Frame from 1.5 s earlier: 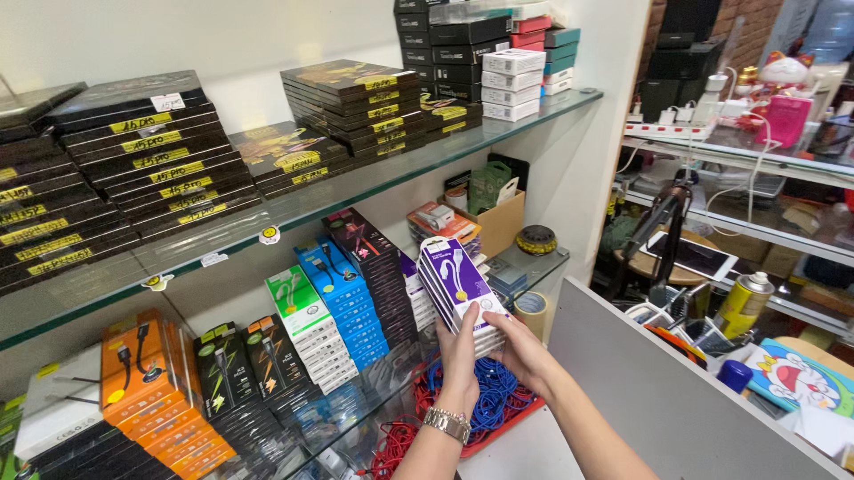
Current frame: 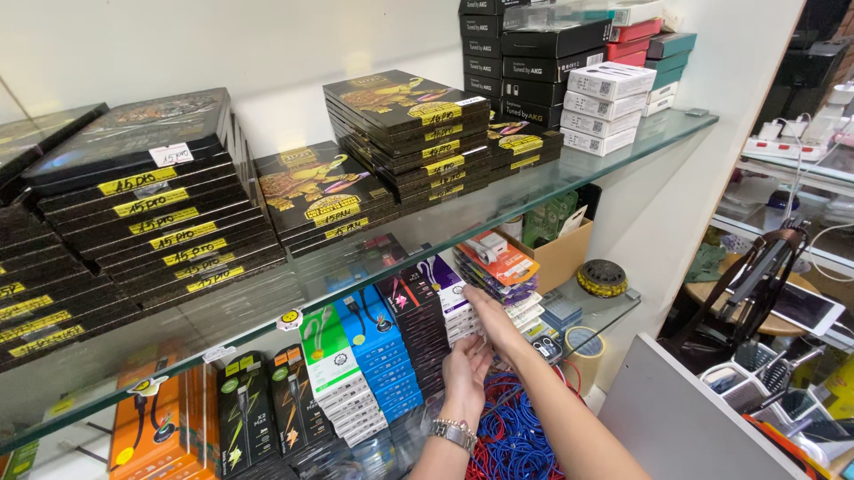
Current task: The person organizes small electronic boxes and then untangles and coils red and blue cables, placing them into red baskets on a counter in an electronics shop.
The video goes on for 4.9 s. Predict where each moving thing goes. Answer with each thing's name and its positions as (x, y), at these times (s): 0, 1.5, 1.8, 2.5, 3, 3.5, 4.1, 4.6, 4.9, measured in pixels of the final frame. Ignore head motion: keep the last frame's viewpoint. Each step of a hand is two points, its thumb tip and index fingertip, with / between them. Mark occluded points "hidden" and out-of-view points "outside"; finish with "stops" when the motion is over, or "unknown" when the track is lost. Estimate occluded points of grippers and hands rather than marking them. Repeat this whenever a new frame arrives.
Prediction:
left hand: (466, 340)/(478, 335) outside outside unknown
right hand: (469, 290)/(464, 288) outside unknown

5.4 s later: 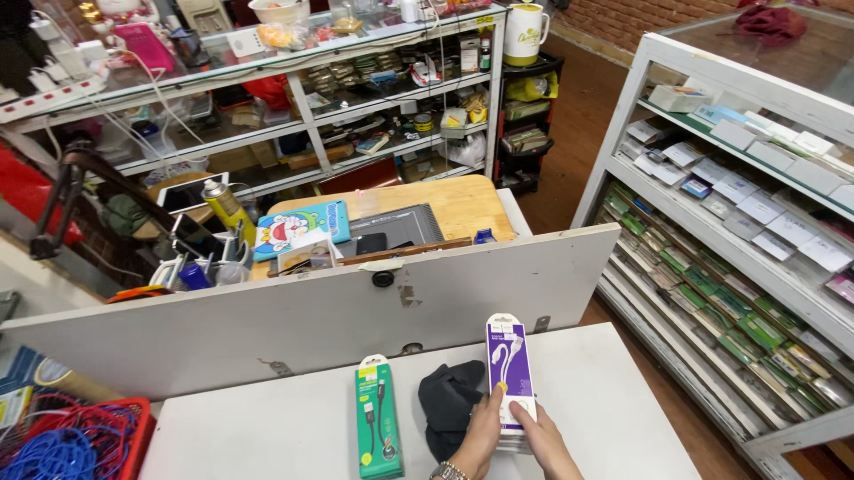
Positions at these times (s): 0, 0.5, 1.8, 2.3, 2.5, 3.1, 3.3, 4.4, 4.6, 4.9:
stack of purple and white cable boxes: (510, 377) (400, 396) outside outside outside outside outside outside stops
left hand: (496, 388)/(501, 395) (384, 408)/(407, 409) outside outside outside outside outside outside outside (125, 427)/(142, 411)
right hand: (517, 405)/(517, 401) (408, 425)/(413, 409) outside outside outside outside outside outside outside (151, 394)/(144, 399)

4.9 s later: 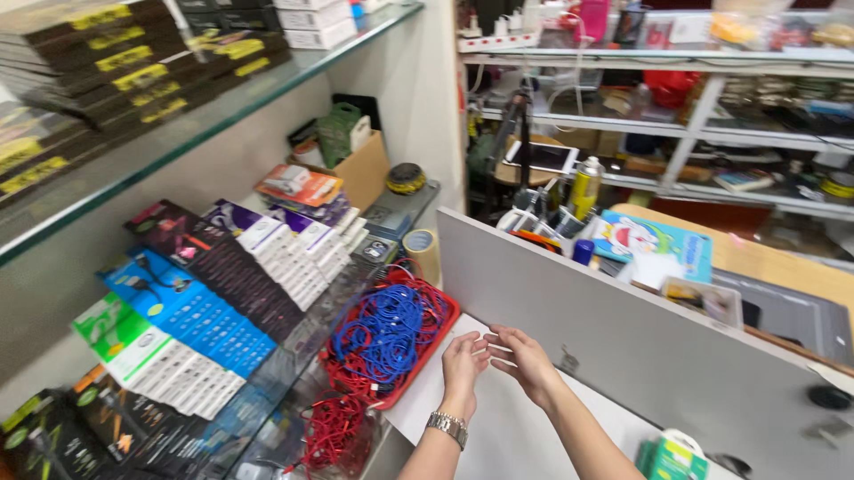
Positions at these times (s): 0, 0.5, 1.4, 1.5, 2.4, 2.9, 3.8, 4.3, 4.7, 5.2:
stack of green cable boxes: (674, 460) outside outside outside outside outside outside (556, 408) (442, 328) (346, 233)
left hand: (469, 337)/(478, 332) outside/(598, 476) outside outside outside/(638, 476) outside outside/(567, 441) (543, 395)/(538, 391) (422, 310)/(441, 303) (339, 267)/(349, 259)
right hand: (504, 332)/(491, 328) outside outside outside outside/(696, 475) (701, 471)/(716, 449) outside/(613, 450) (565, 394)/(563, 382) (469, 344)/(457, 331) (375, 240)/(362, 249)

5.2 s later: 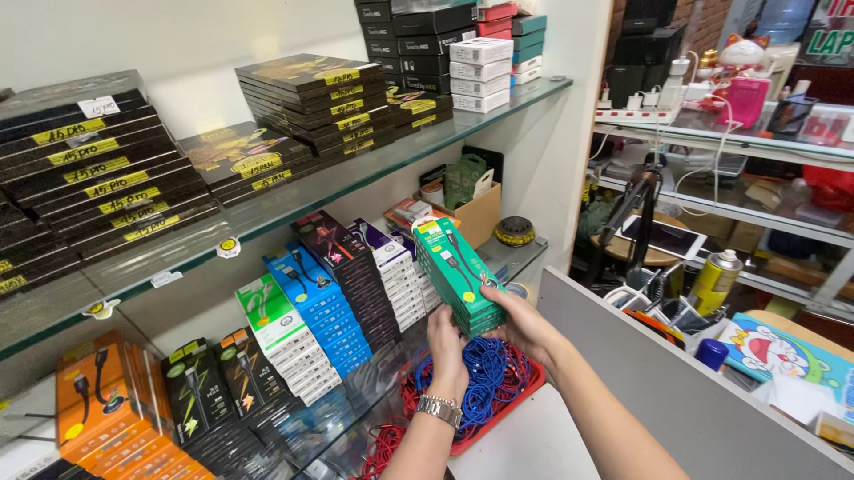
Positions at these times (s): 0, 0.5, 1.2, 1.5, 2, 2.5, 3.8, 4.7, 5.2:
stack of green cable boxes: (458, 275) (430, 260) (411, 238) (414, 234) (403, 232) stops
red basket of tangled cables: (476, 383) (476, 383) (476, 383) (476, 383) (476, 383) (476, 383) (474, 372) (476, 374) (534, 442)
left hand: (444, 305)/(452, 299) (436, 294)/(450, 305) (414, 277)/(431, 282) (416, 280)/(431, 284) (447, 294)/(461, 297) (425, 312)/(438, 312) (418, 392)/(419, 397) (416, 387)/(416, 387) (457, 441)/(449, 438)
right hand: (487, 288)/(470, 293) (445, 251)/(438, 264) (436, 248)/(447, 249) (432, 249)/(445, 249) (470, 267)/(465, 265) (443, 261)/(445, 253) (538, 363)/(536, 364) (550, 370)/(545, 365) outside

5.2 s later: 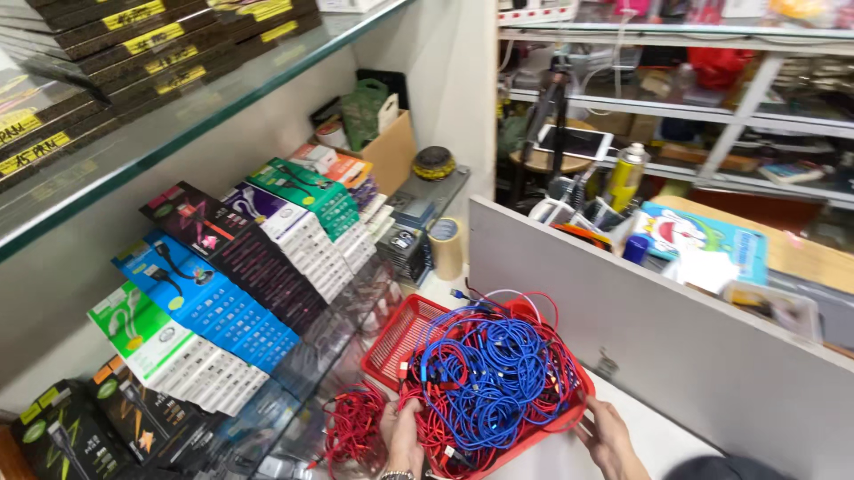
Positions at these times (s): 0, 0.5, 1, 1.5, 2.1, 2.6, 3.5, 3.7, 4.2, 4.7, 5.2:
red basket of tangled cables: (491, 384) outside outside outside outside stops
empty red plastic basket: (404, 340) (404, 340) (404, 340) (404, 340) (404, 340) (404, 340) (421, 342) (422, 335) (446, 319) (606, 450) (629, 462)
left hand: (417, 400)/(409, 399) outside outside outside outside (625, 471)/(626, 463) (423, 370)/(418, 379) (414, 365)/(392, 372) (440, 371)/(409, 369) outside/(527, 470) outside
right hand: (584, 390)/(589, 400) outside outside outside outside outside/(631, 467) (458, 369)/(457, 365) (470, 361)/(468, 357) (494, 351)/(504, 340) outside outside

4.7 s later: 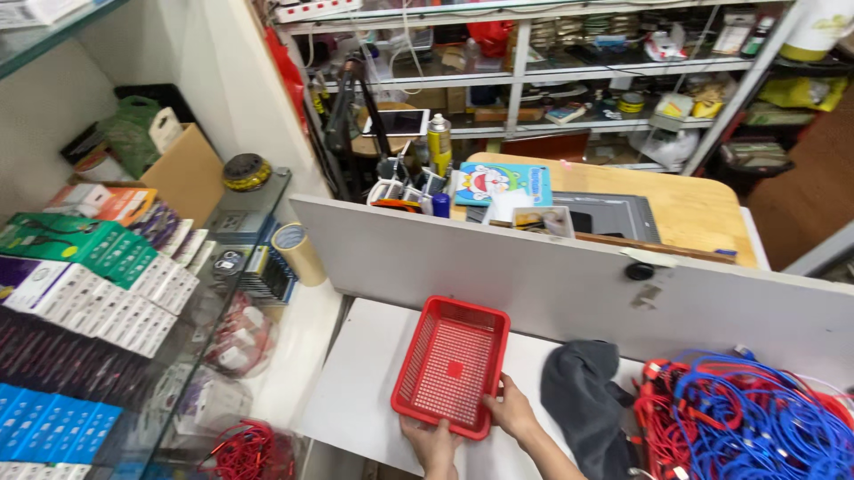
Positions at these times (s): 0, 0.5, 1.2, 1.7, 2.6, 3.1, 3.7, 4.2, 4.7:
dark grey cloth: (587, 404) (587, 404) (587, 404) (573, 391) (402, 336) (375, 340) stops
bundle of blue cables: (763, 421) (763, 421) (763, 421) (763, 421) (763, 421) (763, 421) (757, 454) (776, 456) (738, 408)
left hand: (445, 416)/(405, 410) (574, 403)/(535, 361) (673, 422)/(653, 388) (646, 405)/(625, 369) (398, 326)/(384, 311) (423, 328)/(407, 306) (698, 429)/(677, 392) (732, 445)/(673, 381) (652, 380)/(654, 346)
right hand: (484, 397)/(495, 375) (679, 397)/(685, 379) (743, 433)/(804, 408) (751, 460)/outside (445, 316)/(451, 304) (496, 348)/(501, 341) (771, 419)/(825, 419) (778, 434)/(821, 429) (733, 372)/(766, 361)

